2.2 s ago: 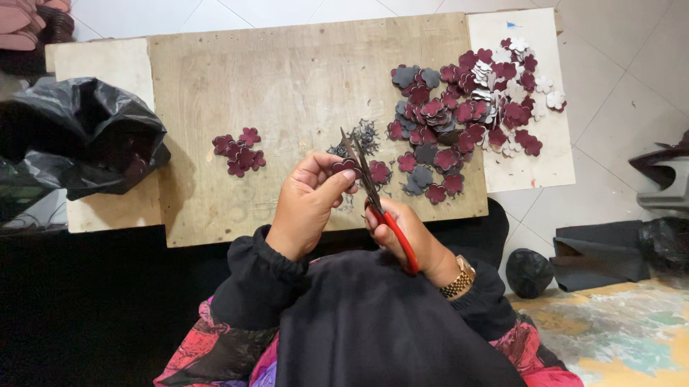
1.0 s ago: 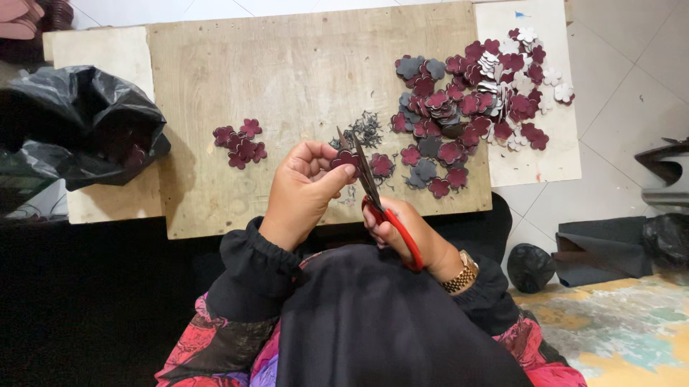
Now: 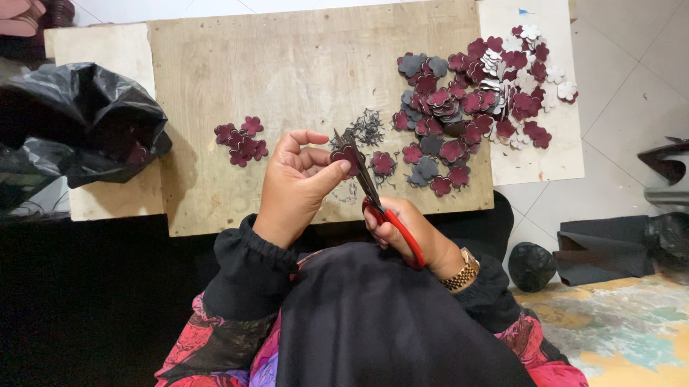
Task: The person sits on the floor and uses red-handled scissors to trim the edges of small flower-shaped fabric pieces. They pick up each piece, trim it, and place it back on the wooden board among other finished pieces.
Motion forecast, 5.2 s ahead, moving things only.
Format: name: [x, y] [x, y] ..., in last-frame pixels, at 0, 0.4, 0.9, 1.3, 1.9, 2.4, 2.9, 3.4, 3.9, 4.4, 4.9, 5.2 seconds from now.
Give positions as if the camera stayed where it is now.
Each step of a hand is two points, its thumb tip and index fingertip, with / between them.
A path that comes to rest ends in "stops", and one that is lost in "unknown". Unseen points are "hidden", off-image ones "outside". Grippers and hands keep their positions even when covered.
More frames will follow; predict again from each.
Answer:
maroon flower-shaped fabric piece: [346, 160] [357, 170] [358, 171] [372, 178] [371, 183] [371, 180] [366, 178] [365, 178] [355, 176] [348, 169] [344, 162] [347, 160]
left hand: [342, 165]/[326, 139] [352, 174]/[336, 150] [356, 173]/[344, 156] [367, 183]/[359, 180] [367, 183]/[362, 186] [365, 179]/[363, 179] [359, 174]/[361, 170] [359, 175]/[361, 171] [351, 171]/[351, 167] [349, 172]/[344, 161] [347, 166]/[344, 155] [346, 165]/[349, 153]
right hand: [381, 228]/[372, 227] [386, 235]/[362, 218] [387, 233]/[361, 209] [401, 231]/[365, 211] [392, 230]/[365, 215] [393, 225]/[370, 213] [392, 226]/[370, 214] [387, 225]/[372, 216] [384, 228]/[380, 222] [384, 225]/[383, 222] [381, 221]/[382, 223] [384, 218]/[372, 218]

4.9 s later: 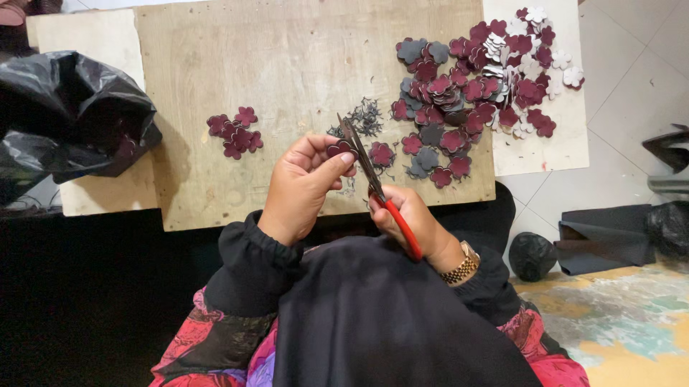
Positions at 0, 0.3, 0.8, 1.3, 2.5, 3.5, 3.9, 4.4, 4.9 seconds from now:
maroon flower-shaped fabric piece: [341, 154] [344, 152] [350, 159] [350, 160] [344, 152] [365, 165] [366, 173] stops
left hand: [344, 158]/[341, 147] [343, 157]/[346, 144] [353, 163]/[342, 146] [351, 162]/[342, 150] [344, 159]/[330, 135] [356, 169]/[352, 165] [364, 176]/[359, 176] [368, 175]/[365, 171] [363, 171]/[364, 176]
right hand: [379, 215]/[380, 216] [383, 212]/[370, 211] [382, 220]/[363, 204] [380, 221]/[369, 211] [378, 222]/[371, 217] [391, 225]/[357, 196] [392, 221]/[364, 204] [390, 215]/[368, 206] [391, 222]/[365, 211]

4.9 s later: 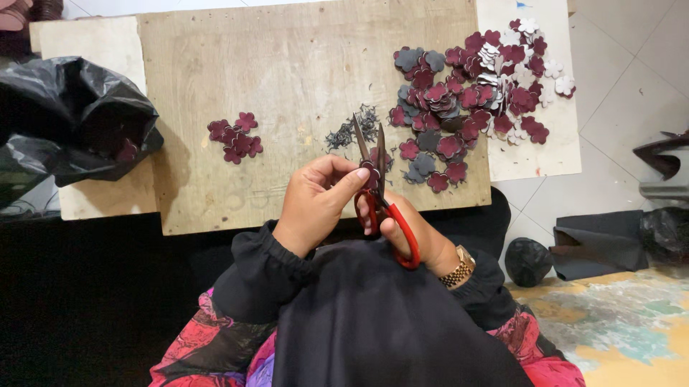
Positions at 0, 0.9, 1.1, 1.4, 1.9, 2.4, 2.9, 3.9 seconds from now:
maroon flower-shaped fabric piece: [367, 175] [362, 170] [352, 168] [344, 165] [350, 168] [333, 159] [340, 162] [348, 160]
left hand: [362, 175]/[363, 180] [355, 170]/[354, 166] [352, 170]/[350, 164] [345, 167]/[348, 160] [348, 169]/[350, 168] [334, 162]/[338, 155] [342, 167]/[334, 156] [350, 164]/[338, 156]
right hand: [390, 225]/[364, 215] [387, 213]/[373, 209] [389, 217]/[366, 204] [382, 223]/[357, 202] [375, 222]/[349, 194] stops

